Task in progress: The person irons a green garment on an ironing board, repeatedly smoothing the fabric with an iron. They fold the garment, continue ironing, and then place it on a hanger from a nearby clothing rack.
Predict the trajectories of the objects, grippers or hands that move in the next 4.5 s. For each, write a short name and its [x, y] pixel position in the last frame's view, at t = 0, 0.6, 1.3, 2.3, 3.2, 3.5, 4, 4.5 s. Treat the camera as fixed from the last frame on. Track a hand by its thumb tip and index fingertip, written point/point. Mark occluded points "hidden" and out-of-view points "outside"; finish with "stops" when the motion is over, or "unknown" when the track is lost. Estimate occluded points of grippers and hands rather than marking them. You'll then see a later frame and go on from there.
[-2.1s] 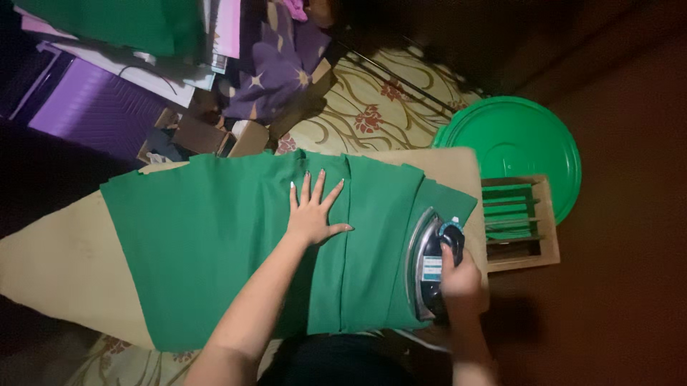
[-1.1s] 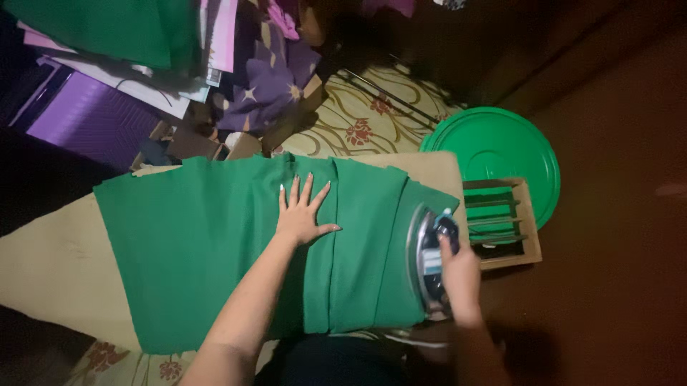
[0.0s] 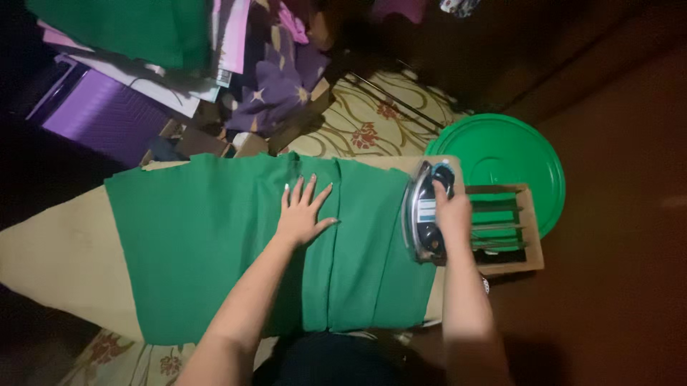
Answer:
black and silver clothes iron: [428, 211] [353, 263] [346, 224] [364, 255] [301, 196] [300, 208] [295, 235] [308, 249]
left hand: [334, 223]/[327, 188] [286, 226]/[281, 196] [281, 225]/[276, 196] [283, 225]/[278, 194] [250, 224]/[246, 196] [247, 222]/[245, 196] [244, 218]/[244, 194] [235, 231]/[232, 204]
right hand: [435, 185]/[446, 198] [355, 236]/[373, 237] [348, 195]/[363, 203] [370, 228]/[374, 246] [296, 165]/[315, 173] [298, 178]/[313, 186] [293, 207]/[308, 213] [300, 222]/[314, 229]

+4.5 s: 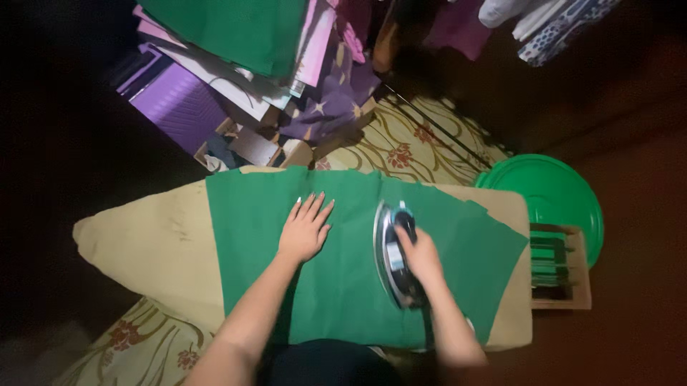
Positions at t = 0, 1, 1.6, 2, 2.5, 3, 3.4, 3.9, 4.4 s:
black and silver clothes iron: [398, 254] [360, 214] [354, 212] [351, 246] [324, 234] [312, 210] [350, 233] [321, 250] [288, 194]
left hand: [329, 226]/[331, 201] [312, 216]/[308, 194] [310, 217]/[307, 194] [308, 207]/[303, 181] [272, 187]/[260, 161] [266, 207]/[262, 183] [290, 200]/[277, 179] [258, 172]/[251, 153] [237, 210]/[227, 194]
right hand: [398, 227]/[403, 236] [361, 184]/[371, 194] [354, 183]/[359, 198] [355, 220]/[361, 243] [324, 208]/[331, 232] [313, 182]/[320, 204] [366, 212]/[367, 233] [331, 237]/[331, 254] [287, 165]/[292, 183]

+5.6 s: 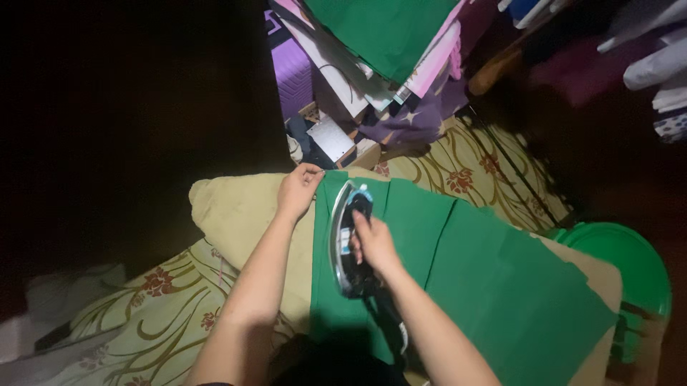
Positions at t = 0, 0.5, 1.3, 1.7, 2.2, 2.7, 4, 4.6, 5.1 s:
black and silver clothes iron: [351, 240] [343, 209] [338, 235] [355, 251] [491, 329] outside [628, 370] stops
green pleated garment: [445, 284] [445, 284] [445, 284] [445, 284] [444, 297] [486, 320] [564, 341] [485, 314] [491, 279]
left hand: [321, 175]/[318, 174] [297, 165]/[298, 156] [298, 167]/[299, 155] [321, 180]/[317, 164] [320, 180]/[316, 161] [398, 240]/[373, 194] [473, 238]/[457, 183] [421, 318]/[419, 291] [391, 246]/[367, 221]
right hand: [357, 212]/[356, 231] [347, 179]/[348, 199] [342, 209]/[341, 228] [359, 228]/[356, 244] [494, 323]/[487, 332] outside outside outside/[522, 378] [523, 342]/[555, 326]

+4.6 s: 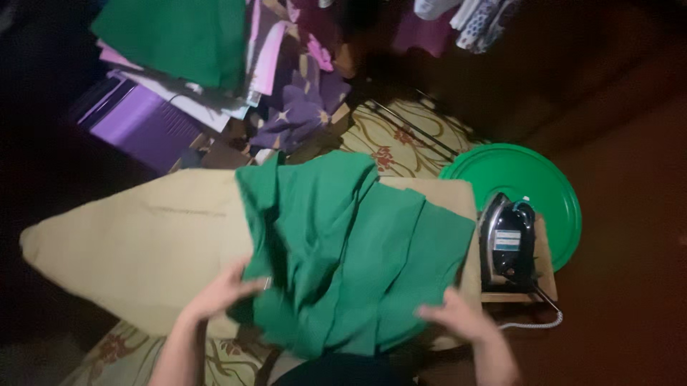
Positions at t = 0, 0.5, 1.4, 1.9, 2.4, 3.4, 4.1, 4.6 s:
green pleated garment: [346, 252] [335, 219] [442, 41] [353, 155] [362, 215] hidden hidden hidden
left hand: [261, 283]/[266, 262] [243, 237]/[218, 226] outside [285, 217]/[281, 208] [385, 247]/[401, 225] outside outside outside
right hand: [424, 305]/[420, 291] [397, 259]/[418, 231] outside [472, 194]/[467, 179] [434, 228]/[433, 200] outside outside outside

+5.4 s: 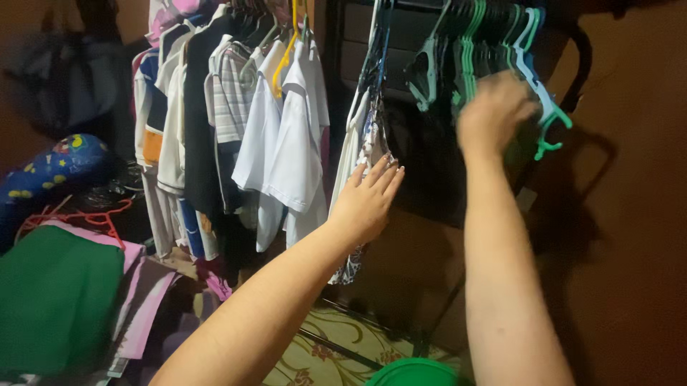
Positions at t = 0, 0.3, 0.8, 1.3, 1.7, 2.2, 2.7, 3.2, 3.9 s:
left hand: [382, 213]/[399, 168] [381, 210]/[395, 169] [381, 218]/[395, 172] [385, 220]/[400, 176] [383, 221]/[395, 176] [378, 224]/[388, 175] [369, 222]/[379, 176] [319, 221]/[317, 177] [262, 231]/[266, 200]
right hand: [478, 105]/[489, 91] [524, 105]/[538, 112] [506, 91]/[518, 90] [470, 99]/[482, 79] [479, 104]/[497, 87] [493, 97]/[508, 81] [493, 108]/[526, 80] [341, 97]/[335, 85] [363, 87]/[364, 65]

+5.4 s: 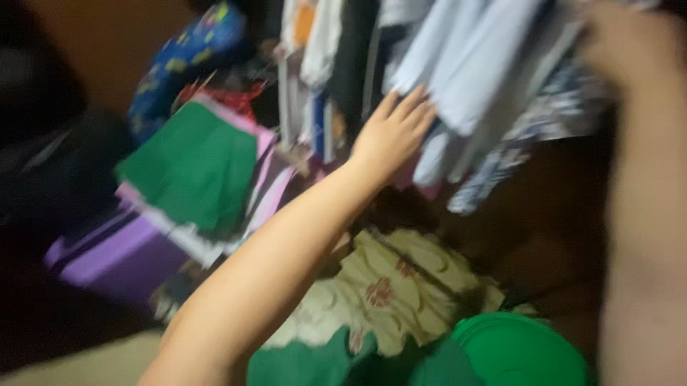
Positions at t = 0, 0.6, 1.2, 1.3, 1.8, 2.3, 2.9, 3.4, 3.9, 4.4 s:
green pleated garment: [360, 365] [360, 365] [360, 365] [360, 365] [360, 365] [360, 365] [360, 365] [360, 365] [360, 365] outside
dark gray plastic hanger: hidden hidden hidden hidden hidden outside outside [390, 294] outside outside
left hand: [420, 134]/[435, 100] [419, 154]/[447, 100] [457, 152]/[497, 94] [464, 149]/[506, 88] [503, 132]/[541, 86] [491, 139]/[526, 95] [480, 173]/[503, 104] [328, 280]/[324, 256] outside outside

